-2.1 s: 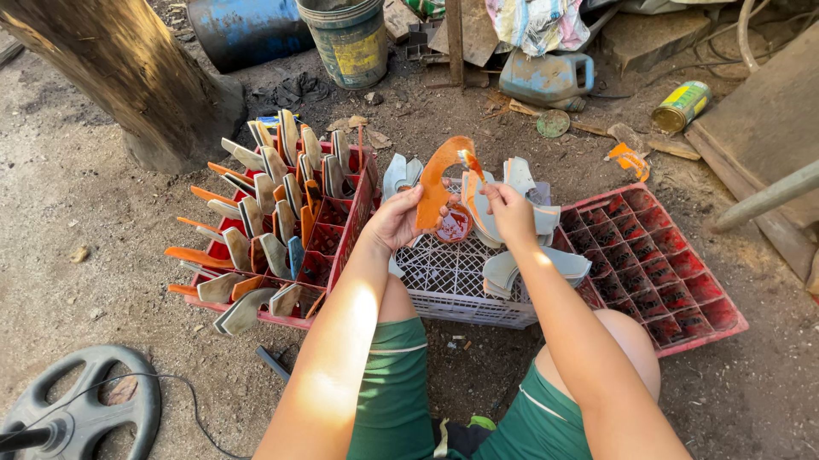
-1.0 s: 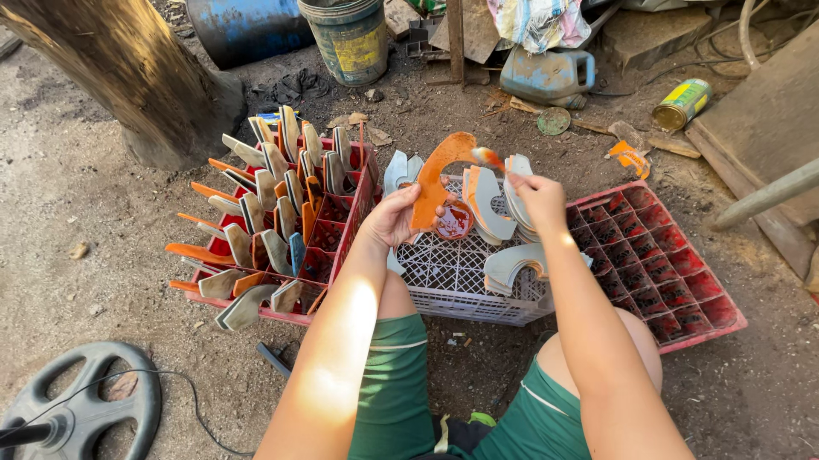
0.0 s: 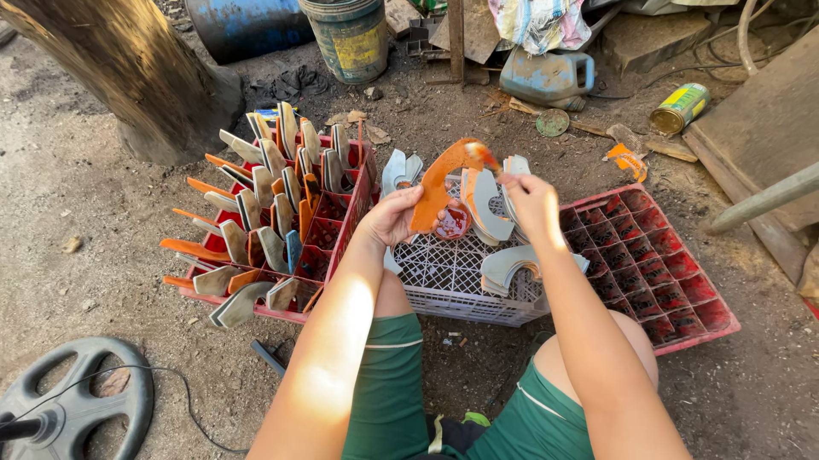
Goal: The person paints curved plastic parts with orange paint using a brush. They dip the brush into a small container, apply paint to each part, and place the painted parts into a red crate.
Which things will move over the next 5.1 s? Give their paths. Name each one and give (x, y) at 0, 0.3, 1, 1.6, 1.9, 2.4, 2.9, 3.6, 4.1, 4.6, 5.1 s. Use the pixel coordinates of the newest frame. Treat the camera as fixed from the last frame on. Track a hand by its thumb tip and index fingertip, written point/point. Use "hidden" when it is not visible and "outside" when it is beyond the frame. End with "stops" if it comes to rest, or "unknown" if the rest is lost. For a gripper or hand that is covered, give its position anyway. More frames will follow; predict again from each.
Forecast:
orange curved plastic part: (436, 179) (433, 175) (440, 188) (426, 170) (421, 166) (422, 175) (385, 173) (369, 171) stops
paint-stained blue and white toothbrush: (496, 169) (515, 164) (499, 168) (505, 165) (496, 166) (475, 210) (478, 215) (479, 229) stops
left hand: (418, 186)/(443, 187) (412, 183)/(440, 182) (422, 191)/(448, 193) (407, 180)/(435, 179) (403, 175)/(432, 172) (406, 173)/(419, 168) (373, 171)/(382, 171) (349, 169)/(361, 169) (355, 167)/(374, 170) (401, 187)/(405, 184) (395, 190)/(398, 187)
right hand: (505, 181)/(504, 179) (517, 172)/(525, 177) (502, 180)/(515, 185) (511, 177)/(519, 186) (507, 180)/(517, 183) (486, 214)/(481, 208) (472, 214)/(480, 203) (400, 165)/(405, 156) (366, 147)/(371, 139) (359, 159)/(370, 145) (360, 152)/(369, 141)

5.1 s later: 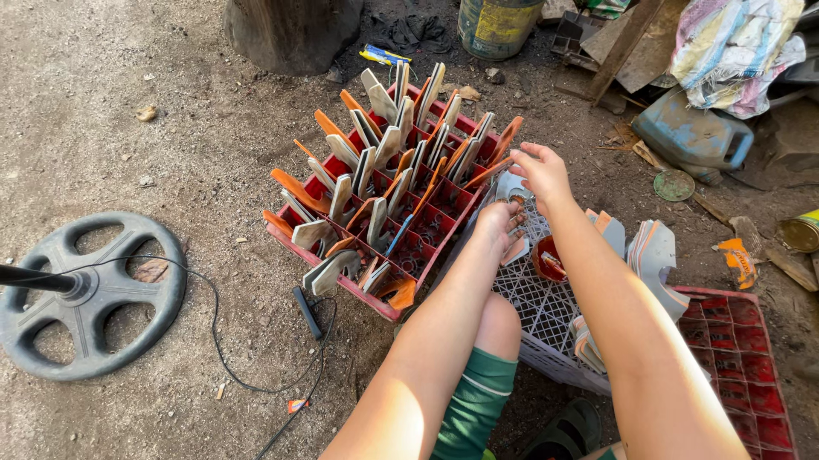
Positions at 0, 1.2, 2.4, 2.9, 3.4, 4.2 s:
pale gray curved plastic parts held together: hidden (506, 251) (557, 213) (582, 268) (590, 250) (529, 196)
left hand: (515, 204)/(518, 202) (501, 266)/(491, 249) (567, 228)/(554, 222) (575, 260)/(576, 270) (563, 238)/(574, 232) (538, 223)/(531, 200)
right hand: (513, 156)/(521, 146) (680, 323)/(682, 310) (618, 312)/(629, 285) (594, 322)/(597, 302) (613, 322)/(640, 301) (498, 320)/(514, 296)

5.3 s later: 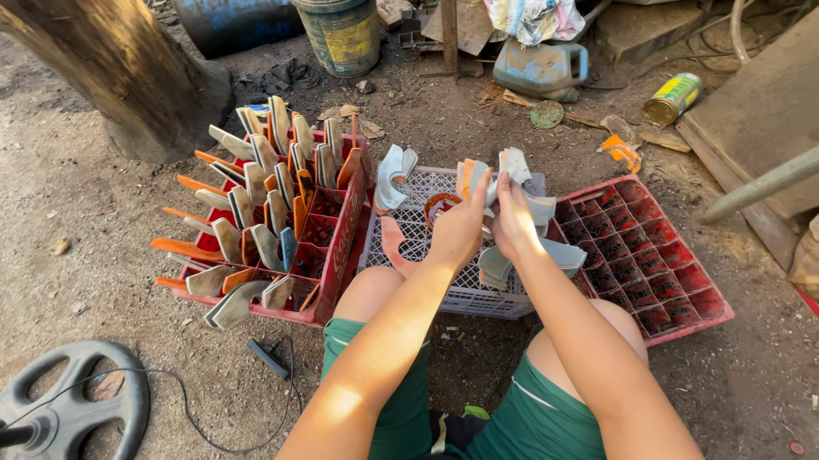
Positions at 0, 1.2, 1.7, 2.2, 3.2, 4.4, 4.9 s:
paint-stained blue and white toothbrush: (471, 235) (471, 235) (471, 235) (464, 226) (456, 218) (461, 192) (460, 227)
pale gray curved plastic parts held together: (494, 189) (509, 207) (472, 190) (438, 174) (431, 182) (419, 181) (421, 179)
left hand: (476, 221)/(486, 169) (471, 236)/(482, 206) (449, 230)/(452, 215) (432, 216)/(424, 202) (417, 221)/(417, 205) (413, 219)/(408, 203) (407, 217)/(407, 203)
right hand: (509, 177)/(494, 175) (536, 168)/(519, 180) (518, 159)/(494, 167) (476, 242)/(484, 227) (479, 224)/(479, 217) (498, 206)/(499, 198) (485, 227)/(483, 227)

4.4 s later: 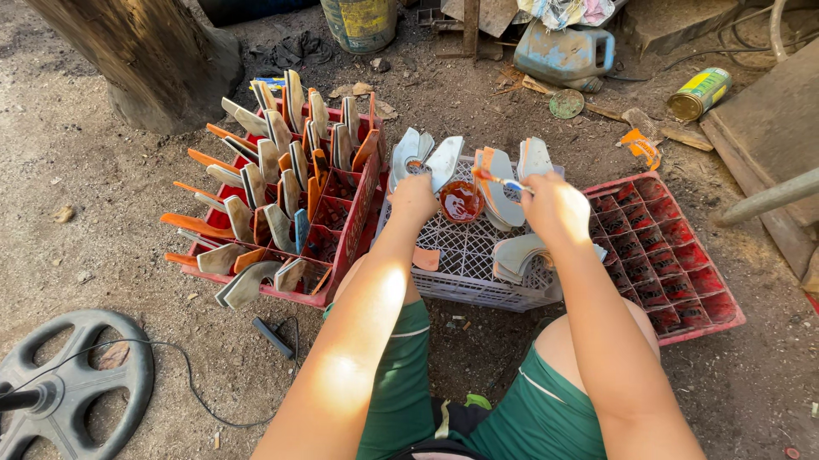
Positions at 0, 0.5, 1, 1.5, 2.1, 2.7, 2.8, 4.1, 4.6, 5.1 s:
paint-stained blue and white toothbrush: (504, 181) (490, 216) (503, 176) (497, 194) (508, 171) (501, 179) (481, 194) (509, 179) (507, 195) (488, 188)
pale gray curved plastic parts held together: (442, 165) (443, 163) (431, 146) (436, 152) (449, 158) (460, 166) (459, 162) (467, 169) (451, 156) (461, 159)
left hand: (432, 204)/(428, 187) (427, 202)/(427, 187) (420, 186)/(421, 166) (420, 197)/(424, 164) (426, 194)/(429, 176) (433, 198)/(436, 184) (435, 198)/(438, 183) (437, 200)/(444, 184) (430, 190)/(431, 168) (434, 197)/(437, 184)
right hand: (524, 196)/(526, 187) (506, 216)/(504, 216) (517, 195)/(517, 186) (514, 201)/(503, 198) (525, 180)/(500, 193) (504, 193)/(506, 194) (499, 199)/(503, 197) (514, 195)/(517, 196) (526, 200)/(518, 202) (498, 201)/(499, 193)

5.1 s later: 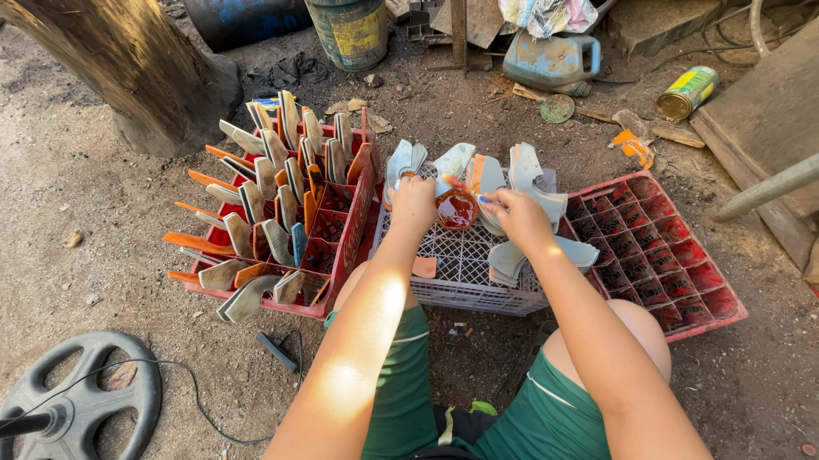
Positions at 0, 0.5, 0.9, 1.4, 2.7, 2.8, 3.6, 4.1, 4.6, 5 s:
paint-stained blue and white toothbrush: (475, 193) (495, 193) (501, 173) (471, 178) (516, 155) (512, 155) (502, 164) (506, 162) (483, 173) (488, 169)
left hand: (426, 204)/(429, 192) (433, 209)/(436, 195) (433, 180)/(443, 182) (433, 169)/(453, 177) (428, 167)/(455, 169) stops
right hand: (488, 205)/(489, 197) (514, 203)/(510, 196) (514, 191)/(509, 184) (492, 186)/(491, 179) (522, 173)/(523, 164) (520, 174)/(520, 165) (519, 173)/(522, 163) (508, 178)/(510, 169) stops

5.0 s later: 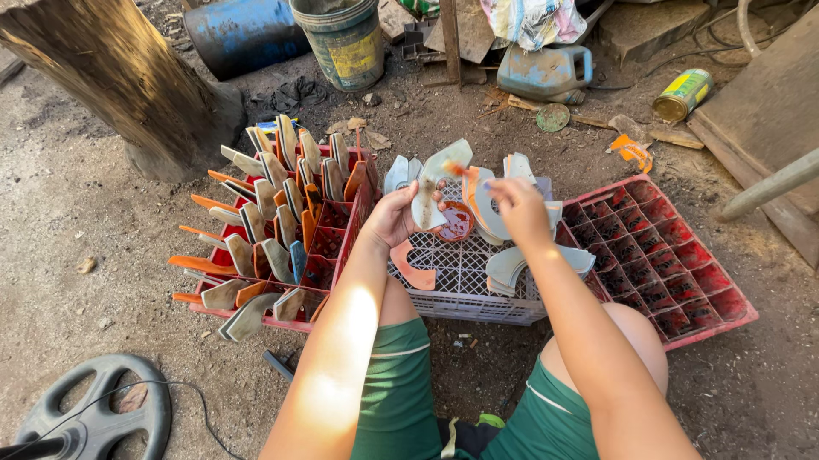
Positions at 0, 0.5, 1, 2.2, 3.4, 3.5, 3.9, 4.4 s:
paint-stained blue and white toothbrush: (477, 181) (497, 164) (521, 164) (503, 165) (487, 208) (486, 207) (479, 203) (476, 209)
pale gray curved plastic parts held together: (431, 175) (431, 160) (452, 172) (477, 214) (435, 191) (437, 190) (449, 187) (453, 196)
left hand: (414, 181)/(441, 185) (425, 179)/(443, 166) (448, 190)/(466, 185) (437, 226)/(455, 209) (411, 217)/(414, 210) (414, 215)/(418, 207) (423, 214)/(427, 204) (423, 221)/(432, 205)
right hand: (498, 191)/(499, 183) (500, 181)/(475, 199) (483, 186)/(488, 192) (491, 188)/(495, 202) (496, 222)/(495, 207) stops

